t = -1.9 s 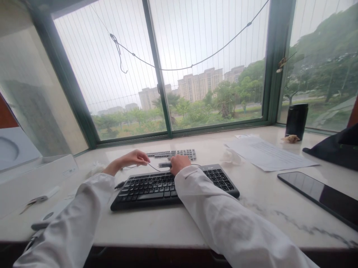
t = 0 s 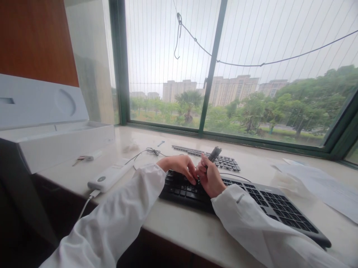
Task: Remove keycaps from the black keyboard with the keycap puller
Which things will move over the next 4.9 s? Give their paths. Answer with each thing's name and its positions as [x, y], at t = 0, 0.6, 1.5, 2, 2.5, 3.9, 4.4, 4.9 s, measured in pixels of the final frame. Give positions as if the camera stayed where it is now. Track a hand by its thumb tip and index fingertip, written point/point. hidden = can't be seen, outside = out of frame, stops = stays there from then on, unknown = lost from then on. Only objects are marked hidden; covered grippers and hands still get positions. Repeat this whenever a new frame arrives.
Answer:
dark gray keycap puller: [213, 157] [201, 159] [200, 161] [199, 162] [199, 161] [192, 171] [206, 165] [203, 172]
left hand: [195, 185]/[196, 180] [192, 180]/[189, 176] [191, 179]/[191, 176] stops
right hand: [201, 152]/[205, 166] [191, 158]/[194, 169] [192, 160]/[192, 170] [191, 160]/[189, 169] [191, 159]/[188, 167] [187, 168]/[187, 173] [205, 163]/[206, 167] [208, 172]/[199, 164]

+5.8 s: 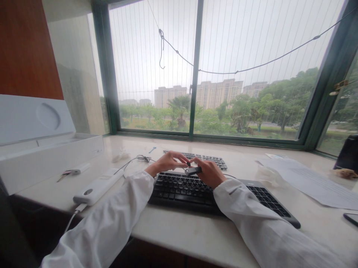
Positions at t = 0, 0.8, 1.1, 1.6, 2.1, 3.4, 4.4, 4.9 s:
dark gray keycap puller: [194, 171] [193, 171] [192, 172] [190, 171] [187, 174] [185, 174] [186, 174] [190, 162]
small black keycap: [189, 164] [188, 164] [187, 167] [180, 161] [174, 156] hidden hidden hidden
left hand: [189, 167]/[189, 163] [189, 168]/[189, 165] [186, 171]/[188, 168] [187, 169]/[186, 168] [176, 158]/[174, 156] [176, 155]/[176, 155] [179, 151]/[178, 151] [178, 178]/[179, 175]
right hand: [192, 168]/[190, 163] [195, 169]/[191, 164] [197, 171]/[190, 166] [195, 169]/[190, 167] [194, 175]/[193, 173] [194, 175]/[192, 172] [194, 175]/[192, 172] [195, 162]/[193, 164]

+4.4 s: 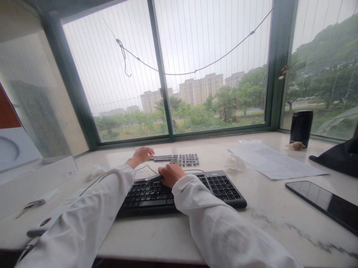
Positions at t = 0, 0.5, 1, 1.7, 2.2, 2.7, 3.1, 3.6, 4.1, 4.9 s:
dark gray keycap puller: [156, 179] [158, 166] [154, 162] [150, 163] [149, 164] [152, 162] [151, 162] [139, 170] stops
left hand: [153, 156]/[154, 156] [144, 185]/[148, 181] [145, 194]/[152, 186] [145, 192]/[152, 186] [145, 192]/[152, 186] [145, 192]/[151, 186] [145, 191]/[150, 188] [145, 187]/[148, 183] stops
right hand: [163, 178]/[163, 175] [161, 166]/[161, 167] [142, 166]/[147, 169] [138, 168]/[144, 171] [138, 169]/[143, 172] [140, 167]/[146, 170] [140, 163]/[146, 171] [130, 174]/[136, 181] stops

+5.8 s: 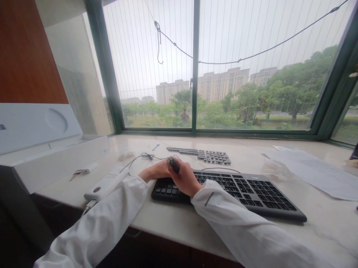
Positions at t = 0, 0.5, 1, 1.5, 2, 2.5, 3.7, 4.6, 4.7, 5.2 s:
dark gray keycap puller: [175, 165] [183, 156] [179, 167] [181, 165] [182, 163] [180, 168] [174, 172] hidden hidden hidden
small black keycap: hidden hidden hidden hidden [179, 158] [175, 155] [172, 148] hidden hidden hidden
left hand: [178, 177]/[178, 174] [181, 174]/[180, 174] [179, 163]/[179, 163] [178, 165]/[180, 162] [175, 164]/[178, 159] [175, 158]/[174, 156] [172, 149]/[172, 148] [176, 151]/[178, 151] stops
right hand: [168, 168]/[168, 171] [181, 157]/[182, 161] [188, 167]/[180, 160] [187, 164]/[182, 159] [187, 163]/[182, 159] [188, 169]/[183, 164] [185, 173]/[183, 170] stops

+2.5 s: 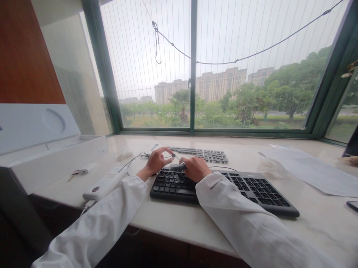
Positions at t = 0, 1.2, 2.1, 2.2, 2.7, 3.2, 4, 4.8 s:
dark gray keycap puller: [178, 167] [172, 172] hidden hidden hidden [175, 164] [188, 151] [180, 153]
small black keycap: [174, 155] [170, 148] hidden hidden hidden hidden hidden hidden
left hand: [174, 158]/[172, 155] [171, 148]/[171, 147] [174, 151]/[176, 150] [174, 151]/[177, 150] [175, 150]/[177, 149] [174, 151]/[171, 151] [175, 181]/[178, 176] [175, 179]/[178, 176]
right hand: [186, 168]/[181, 164] [183, 172]/[181, 169] [183, 172]/[181, 169] [183, 172]/[181, 169] [183, 172]/[181, 169] [184, 164]/[182, 162] [177, 152]/[180, 158] [171, 156]/[174, 162]

